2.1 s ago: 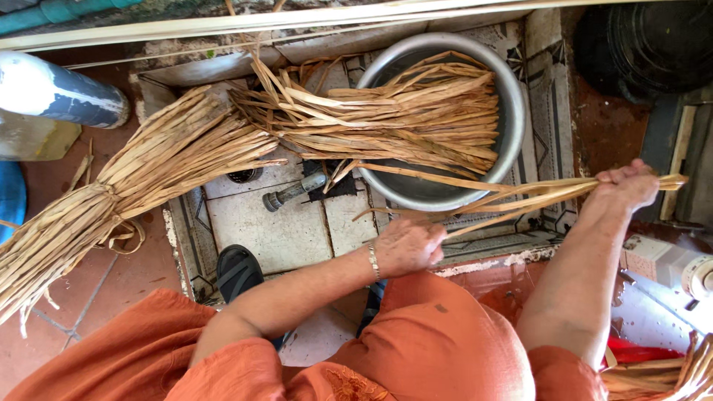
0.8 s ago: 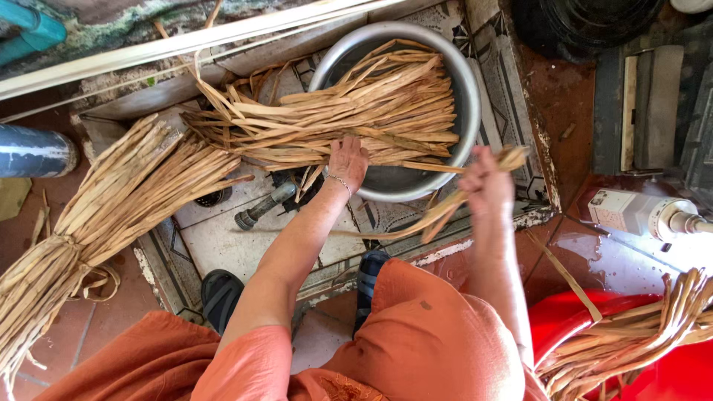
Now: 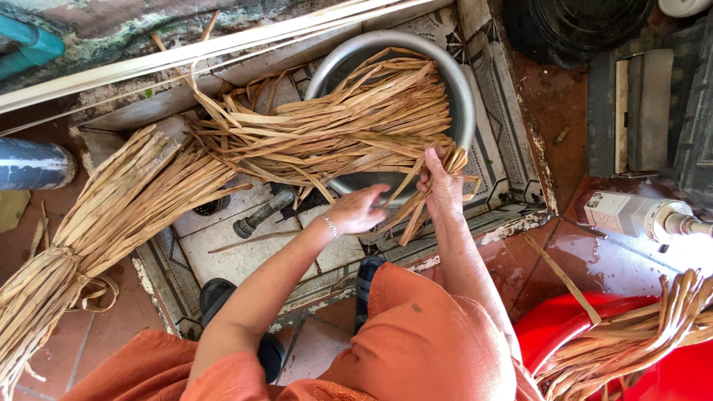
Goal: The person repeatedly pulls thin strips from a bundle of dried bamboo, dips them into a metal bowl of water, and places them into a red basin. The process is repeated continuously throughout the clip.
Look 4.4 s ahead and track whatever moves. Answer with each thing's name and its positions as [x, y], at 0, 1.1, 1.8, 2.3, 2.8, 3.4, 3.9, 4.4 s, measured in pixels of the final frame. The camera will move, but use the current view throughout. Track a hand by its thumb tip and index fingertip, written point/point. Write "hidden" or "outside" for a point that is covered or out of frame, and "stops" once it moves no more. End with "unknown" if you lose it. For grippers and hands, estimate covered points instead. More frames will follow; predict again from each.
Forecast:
bunch of dried tan strips: [421, 203] [503, 180] [547, 176] [507, 209] [399, 212] [401, 200] [413, 210] [481, 177]
left hand: [384, 209]/[388, 188] [444, 218]/[434, 210] [342, 229]/[338, 229] [347, 169]/[344, 158] [342, 192]/[341, 194] [385, 182]/[386, 175] [425, 164]/[419, 177] [444, 211]/[435, 202]
right hand: [433, 150]/[430, 152] [598, 149]/[591, 144] [697, 131]/[690, 139] [616, 148]/[590, 155] [410, 164]/[393, 168] [399, 159]/[389, 153] [435, 149]/[427, 149] [549, 135]/[546, 135]

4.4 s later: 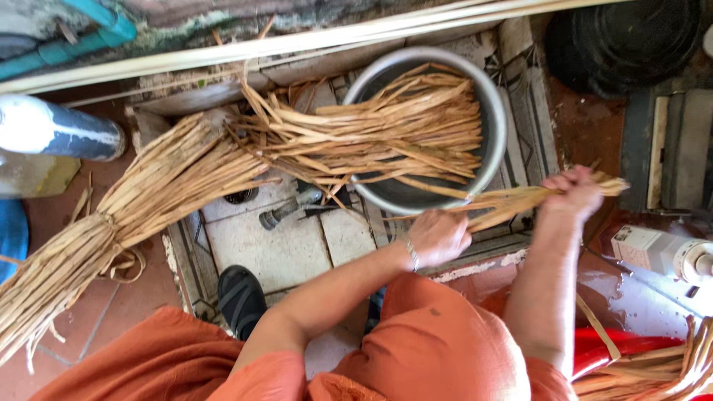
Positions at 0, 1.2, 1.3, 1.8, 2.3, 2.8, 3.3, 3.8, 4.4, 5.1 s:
bunch of dried tan strips: [507, 203] [578, 150] [569, 139] [559, 149] [571, 146] [404, 146] [399, 163] [413, 164] [517, 156] outside
left hand: [467, 231]/[458, 221] [427, 245]/[433, 138] [468, 243]/[481, 128] [474, 226]/[456, 117] [398, 193]/[396, 193] [378, 174]/[385, 165] [389, 193]/[384, 169] [361, 163]/[360, 157] [328, 155]/[328, 139] [311, 138]/[311, 127]
right hand: [581, 168]/[578, 168] [712, 89]/[681, 99] [712, 73]/[666, 90] outside/[700, 113] outside [431, 168]/[421, 163] [401, 176]/[414, 146] [496, 149]/[505, 150] outside outside/[382, 393]

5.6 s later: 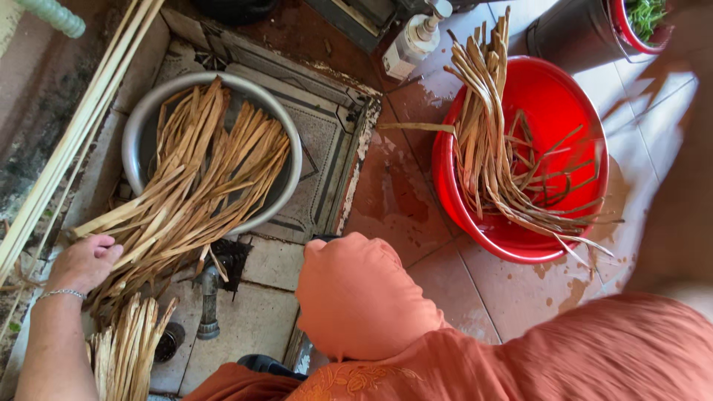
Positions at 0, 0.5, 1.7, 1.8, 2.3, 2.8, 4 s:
bunch of dried tan strips: [602, 139] [489, 117] [455, 111] [455, 111] [455, 111] hidden hidden
bunch of dried tan strips: hidden hidden [254, 179] [255, 180] [255, 154] [278, 149] [317, 128]
left hand: [126, 246]/[114, 239] [123, 255]/[112, 249] [249, 198]/[245, 201] [254, 204]/[249, 204] [256, 159]/[250, 154] [298, 121]/[298, 134] [293, 205]/[286, 206]
right hand: [329, 310]/[342, 289] [489, 39]/[497, 30] [277, 160]/[274, 162] [269, 147]/[263, 149] [263, 136]/[263, 132] [291, 92]/[277, 104] [353, 7]/[346, 7]

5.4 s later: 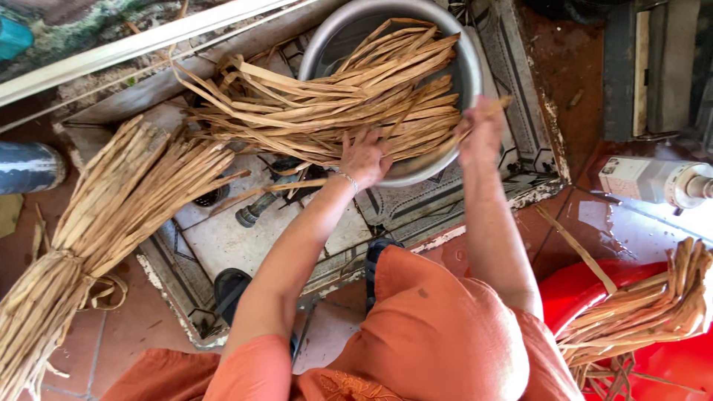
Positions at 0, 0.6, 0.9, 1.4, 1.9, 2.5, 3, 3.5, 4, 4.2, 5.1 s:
bunch of dried tan strips: [429, 159] [401, 171] [382, 168] [415, 165] [496, 160] [518, 161] [465, 171] [418, 171] [431, 143] [435, 134] [487, 118]
left hand: [386, 159]/[392, 145] [393, 159]/[392, 144] [413, 132]/[415, 126] [450, 156]/[439, 155] [453, 196]/[443, 189] [345, 197]/[346, 190] [349, 129]/[347, 125] [385, 166]/[388, 158] [451, 100]/[448, 103] [456, 99]/[452, 111] [485, 134]/[476, 139]
right hand: [484, 98]/[478, 93] [415, 121]/[417, 118] [425, 121]/[404, 117] [489, 110]/[482, 104] [621, 104]/[618, 104] [705, 95]/[673, 104] [547, 77]/[535, 84] [439, 107]/[430, 104] [450, 84]/[436, 87] [456, 77]/[444, 84] [537, 68]/[526, 68]

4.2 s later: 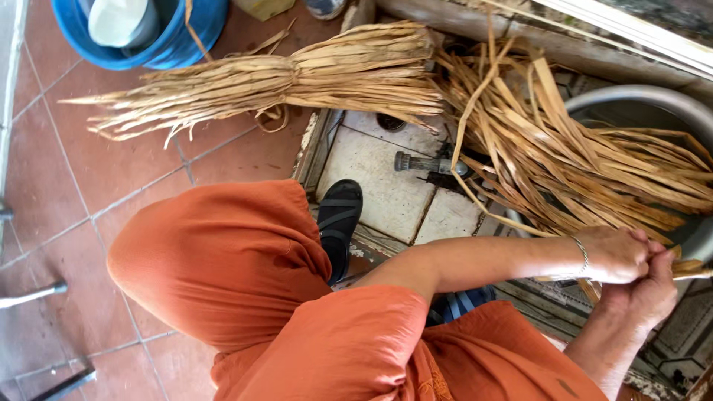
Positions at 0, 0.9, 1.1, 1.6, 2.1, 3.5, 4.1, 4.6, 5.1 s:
bunch of dried tan strips: [596, 273] [661, 312] [653, 321] [636, 337] [664, 357] outside [543, 286] [552, 290] [585, 274]
left hand: [656, 271]/[635, 274] [653, 326]/[634, 317] [627, 329]/[620, 320] [547, 327]/[540, 310] [472, 296]/[474, 283] [515, 222]/[517, 217] [518, 261]/[520, 257] [599, 261]/[601, 258] [616, 292]/[597, 285]
right hand: [675, 254]/[658, 249] outside outside outside outside outside [641, 275]/[630, 265] [632, 270]/[626, 263] [673, 285]/[664, 278]

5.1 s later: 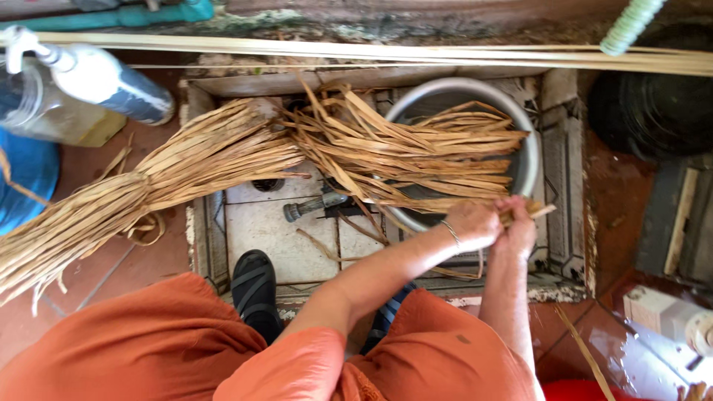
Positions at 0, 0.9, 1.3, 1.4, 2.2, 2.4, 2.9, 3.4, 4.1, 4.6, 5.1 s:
bunch of dried tan strips: [474, 223] [541, 249] [564, 257] [574, 257] [534, 263] [504, 263] [445, 257] [449, 248] [508, 254] [546, 267] [562, 282]
left hand: [498, 225]/[486, 226] [490, 272]/[480, 264] [446, 274]/[441, 265] [430, 275]/[426, 267] [410, 212]/[409, 208] [415, 213]/[414, 212] [413, 239]/[413, 237] [462, 211]/[467, 210] [473, 268]/[463, 261] [423, 272]/[419, 267] [354, 246]/[355, 241]
right hand: [527, 200]/[518, 198] [684, 242]/[667, 229] outside outside [676, 249]/[642, 238] [594, 229]/[576, 233] [479, 208]/[471, 206] [474, 204]/[470, 199] [608, 244]/[589, 231] [699, 270]/[687, 254] outside

